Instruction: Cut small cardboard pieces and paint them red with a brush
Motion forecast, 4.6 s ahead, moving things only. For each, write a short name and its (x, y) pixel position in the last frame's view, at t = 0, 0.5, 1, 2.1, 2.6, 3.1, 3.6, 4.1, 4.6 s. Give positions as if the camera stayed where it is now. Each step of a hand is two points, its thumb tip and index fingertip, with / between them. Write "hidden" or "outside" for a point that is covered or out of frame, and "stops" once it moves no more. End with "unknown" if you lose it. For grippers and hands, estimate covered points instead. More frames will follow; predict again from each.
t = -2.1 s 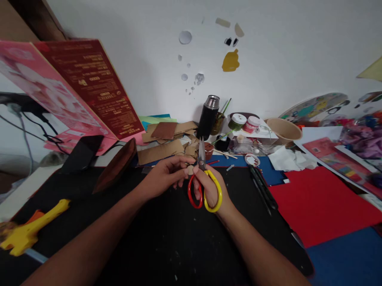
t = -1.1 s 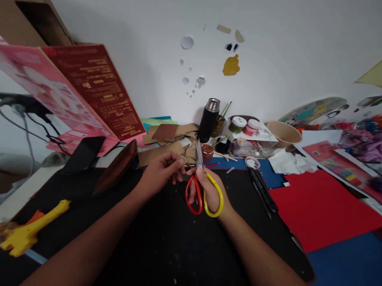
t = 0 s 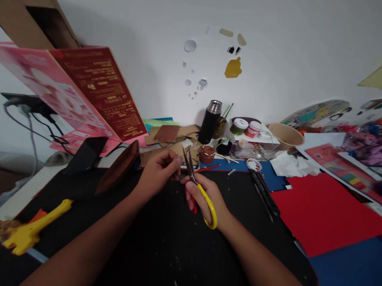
right hand: (185, 182)/(182, 184) (181, 184)/(182, 190) (182, 185)/(185, 193) (182, 184)/(184, 192) (182, 183)/(184, 193) (185, 181)/(183, 190) (182, 192)/(176, 185) (180, 185)/(182, 190) (178, 187)/(182, 192)

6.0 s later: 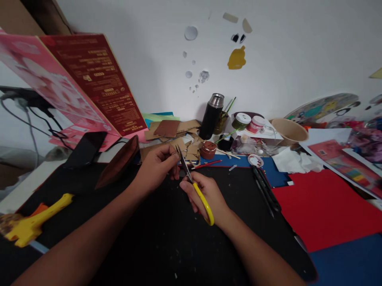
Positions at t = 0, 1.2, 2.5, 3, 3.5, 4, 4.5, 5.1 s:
scissors with red and yellow handles: (191, 180) (191, 180) (206, 170) stops
small round cardboard piece: (180, 156) (179, 156) (190, 165) (194, 168) (194, 167) (192, 165) (194, 170) (195, 167)
left hand: (184, 156)/(176, 162) (182, 157)/(175, 161) (195, 165)/(187, 171) (198, 175)/(195, 162) (197, 173)/(197, 164) (194, 165)/(189, 167) (201, 174)/(195, 179) (200, 167)/(194, 181)
right hand: (179, 182)/(182, 187) (178, 182)/(183, 188) (196, 163)/(194, 172) (197, 163)/(196, 171) (198, 163)/(198, 171) (196, 164)/(195, 172) (196, 165)/(196, 172) (198, 164)/(197, 175)

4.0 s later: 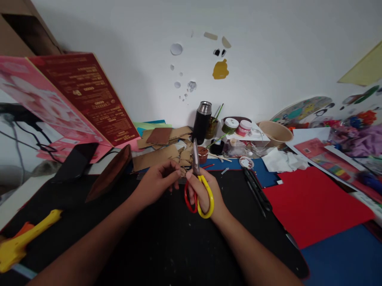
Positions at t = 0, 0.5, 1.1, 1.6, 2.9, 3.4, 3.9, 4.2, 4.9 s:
left hand: (185, 171)/(181, 173) (192, 179)/(187, 184) (190, 173)/(186, 187) (190, 173)/(185, 186) (191, 174)/(181, 185) (190, 185)/(190, 169) (187, 180)/(189, 172) (185, 177)/(187, 168) (186, 178)/(187, 169)
right hand: (186, 170)/(186, 178) (187, 171)/(188, 177) (188, 170)/(188, 181) (189, 167)/(189, 185) (188, 169)/(187, 177) (188, 169)/(188, 176) (187, 170)/(187, 179) stops

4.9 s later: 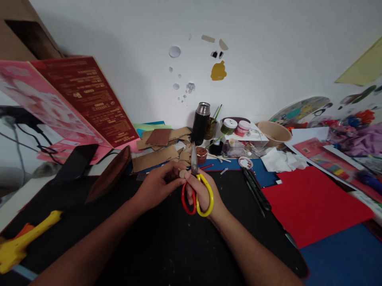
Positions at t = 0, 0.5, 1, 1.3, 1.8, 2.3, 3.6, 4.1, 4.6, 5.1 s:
scissors with red and yellow handles: (195, 175) (195, 175) (195, 175) (194, 175) (193, 176) (194, 175) (193, 177) (172, 192) (146, 219) (131, 227)
small round cardboard piece: (183, 173) (183, 173) (184, 173) (185, 173) (183, 174) (182, 173) (158, 150) (154, 147) (158, 152) (171, 164)
left hand: (185, 179)/(186, 170) (185, 179)/(185, 168) (185, 179)/(184, 167) (183, 177)/(184, 171) (185, 179)/(185, 171) (183, 178)/(187, 167) (161, 149)/(158, 151) (155, 146)/(157, 144) (157, 149)/(161, 148) (174, 166)/(178, 161)
right hand: (184, 171)/(186, 180) (184, 171)/(186, 179) (185, 170)/(187, 182) (184, 171)/(185, 180) (183, 172)/(184, 180) (184, 171)/(185, 179) (182, 173)/(181, 180) (157, 196)/(162, 196) (138, 235)/(150, 211) (160, 196)/(160, 199)

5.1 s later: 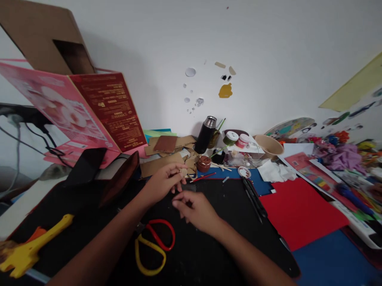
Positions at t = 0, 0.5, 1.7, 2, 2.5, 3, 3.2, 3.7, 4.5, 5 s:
small round cardboard piece: (183, 172) (190, 193) (194, 203) (194, 203) (194, 186) (198, 189) stops
left hand: (187, 174)/(188, 169) (193, 197)/(191, 195) (193, 208)/(192, 201) (192, 208)/(193, 202) (192, 191)/(193, 183) (196, 190)/(194, 195) (200, 193)/(194, 200) (200, 185)/(194, 196) (201, 187)/(194, 194) (203, 187)/(196, 192)
right hand: (172, 202)/(171, 204) (196, 187)/(194, 192) (201, 187)/(198, 193) (204, 184)/(201, 190) (200, 186)/(198, 190) (202, 186)/(200, 191) (202, 186)/(200, 192) (202, 186)/(201, 192) stops

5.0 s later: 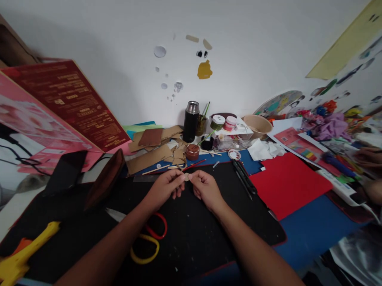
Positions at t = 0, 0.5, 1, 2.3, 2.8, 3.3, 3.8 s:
small round cardboard piece: (187, 177) (186, 181) (186, 176) (183, 179) (181, 181) (183, 191) (183, 191)
left hand: (189, 175)/(185, 181) (192, 180)/(186, 186) (186, 174)/(180, 179) (186, 176)/(181, 184) (184, 179)/(177, 188) (182, 189)/(176, 195) (181, 189)/(175, 193)

